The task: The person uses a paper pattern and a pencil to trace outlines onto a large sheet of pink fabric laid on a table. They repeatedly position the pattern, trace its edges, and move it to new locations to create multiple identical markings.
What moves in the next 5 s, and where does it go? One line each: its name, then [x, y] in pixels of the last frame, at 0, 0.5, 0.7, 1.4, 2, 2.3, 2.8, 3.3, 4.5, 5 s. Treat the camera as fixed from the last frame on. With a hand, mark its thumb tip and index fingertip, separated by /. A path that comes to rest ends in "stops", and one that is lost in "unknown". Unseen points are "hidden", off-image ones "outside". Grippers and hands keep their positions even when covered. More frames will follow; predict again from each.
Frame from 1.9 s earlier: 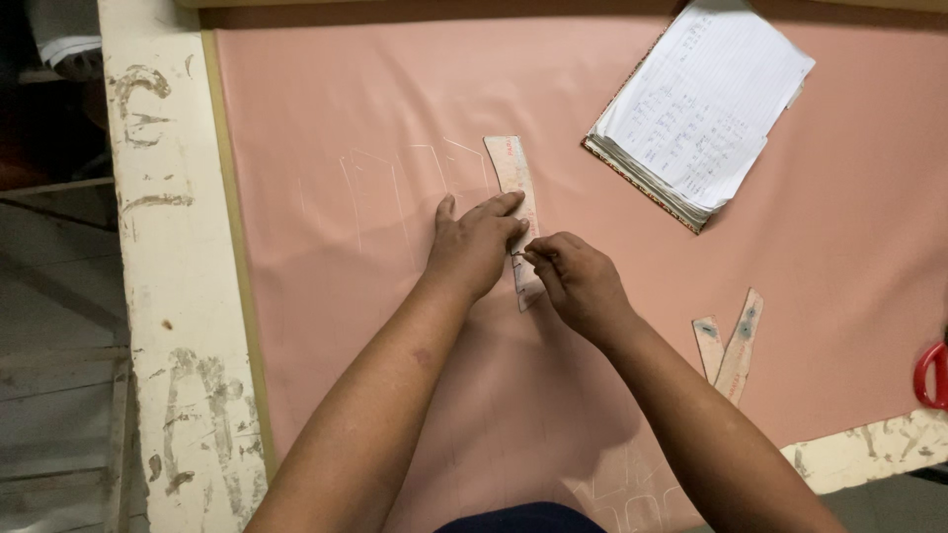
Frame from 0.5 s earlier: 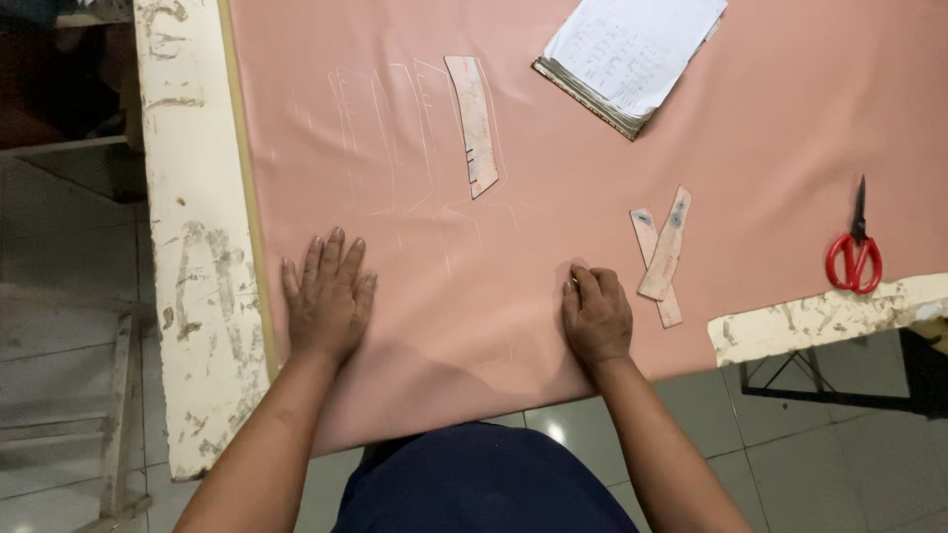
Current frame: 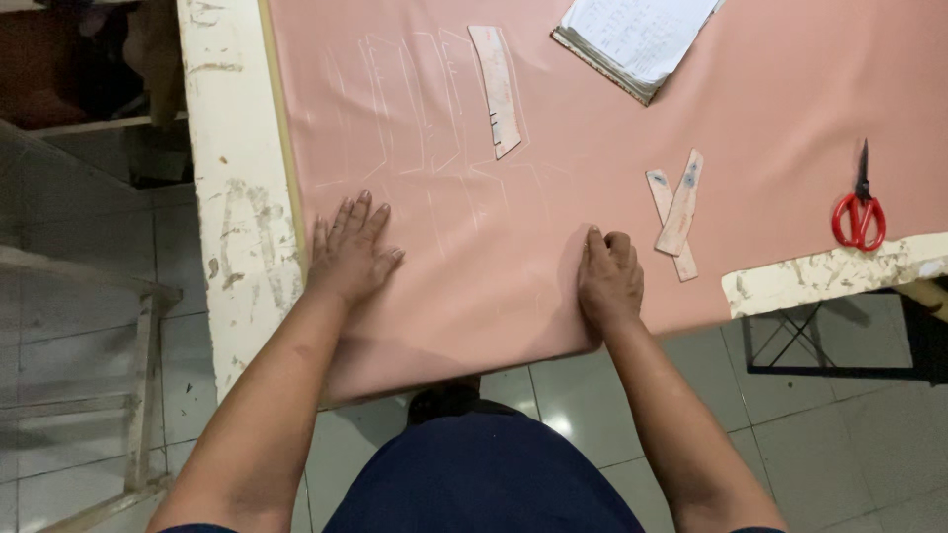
thin yellow pencil: hidden hidden hidden [450, 313] [434, 346] [429, 348] [449, 238] [433, 196] [511, 190] [530, 267]
left hand: [410, 244]/[390, 188] [355, 264]/[344, 216] [361, 272]/[344, 222] [372, 292]/[358, 249] [379, 291]/[356, 241] [377, 289]/[355, 239] [376, 294]/[358, 244] [379, 297]/[361, 249] [372, 298]/[353, 250] [372, 297]/[352, 248]
right hand: [575, 239]/[583, 214] [497, 310]/[502, 280] [457, 325]/[455, 288] [432, 316]/[427, 311] [424, 351]/[418, 344] [420, 352]/[415, 346] [434, 232]/[426, 225] [417, 185]/[412, 182] [497, 174]/[490, 174] [513, 263]/[505, 264]

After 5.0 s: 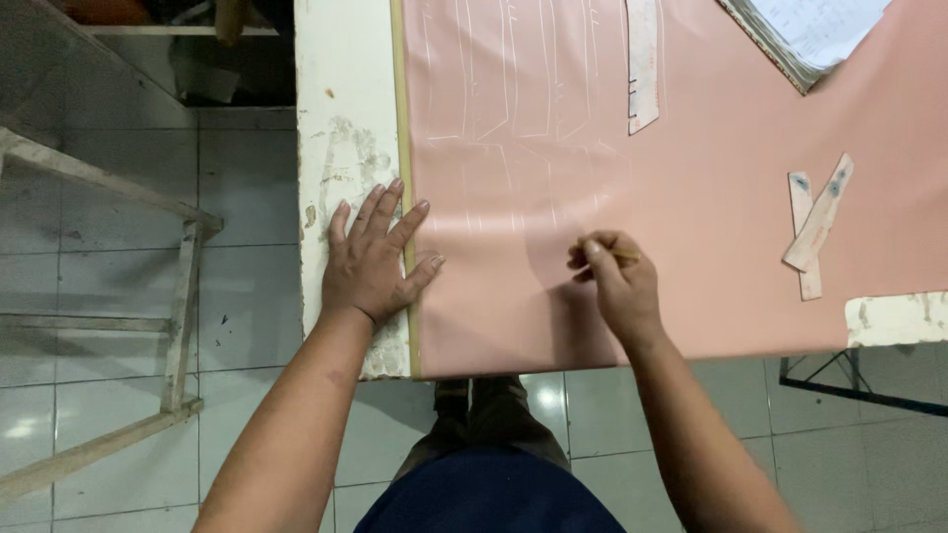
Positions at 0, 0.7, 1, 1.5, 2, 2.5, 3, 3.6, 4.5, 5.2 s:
thin yellow pencil: [612, 253] [566, 325] [609, 299] [677, 167] [673, 168] [667, 290] [637, 321] [713, 234] [737, 175] [699, 325]
left hand: [441, 261]/[423, 205] [431, 259]/[415, 202] [429, 261]/[413, 205] [424, 265]/[410, 210] [425, 267]/[409, 212] [417, 263]/[403, 207] [410, 260]/[396, 205] [405, 266]/[392, 209] [401, 276]/[386, 222] [390, 257]/[376, 202]
right hand: [594, 246]/[583, 245] [557, 323]/[547, 318] [595, 283]/[584, 277] [670, 148]/[661, 142] [667, 153]/[657, 149] [647, 282]/[646, 274] [617, 316]/[622, 311] [691, 218]/[700, 219] [721, 159]/[731, 162] [678, 312]/[684, 311]

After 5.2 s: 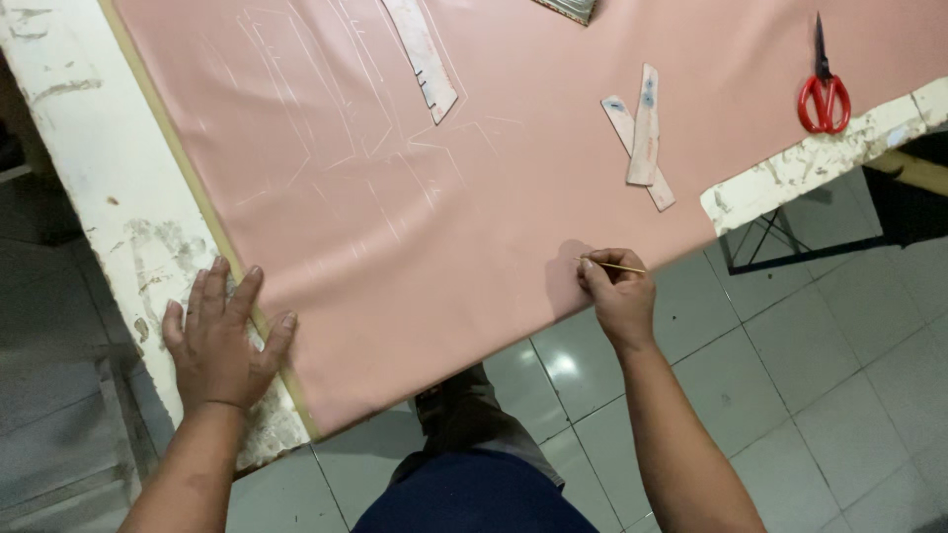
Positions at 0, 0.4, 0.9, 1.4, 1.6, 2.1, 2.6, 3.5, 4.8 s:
thin yellow pencil: [613, 265] [600, 262] [639, 237] [649, 168] [668, 167] [622, 255] [630, 251] [592, 113] [558, 184]
tapered paper pattern strip: [644, 126] [644, 126] [644, 126] [635, 103] [634, 99] [618, 113] [618, 113] [618, 113] [513, 163]
straight paper pattern strip: [637, 152] [637, 152] [637, 152] [615, 143] [624, 141] [621, 161] [621, 161] hidden [508, 172]
left hand: [293, 320]/[259, 274] [287, 319]/[253, 271] [286, 319]/[251, 273] [317, 328]/[288, 290] [333, 321]/[296, 291] [318, 331]/[281, 301] [313, 334]/[276, 304] [324, 341]/[284, 315] [307, 337]/[268, 310]
right hand: [590, 261]/[596, 257] [574, 257]/[578, 255] [616, 229]/[613, 224] [633, 162]/[625, 160] [643, 172]/[638, 168] [598, 261]/[602, 257] [605, 254]/[607, 250] [573, 114]/[578, 114] [556, 199]/[549, 176]

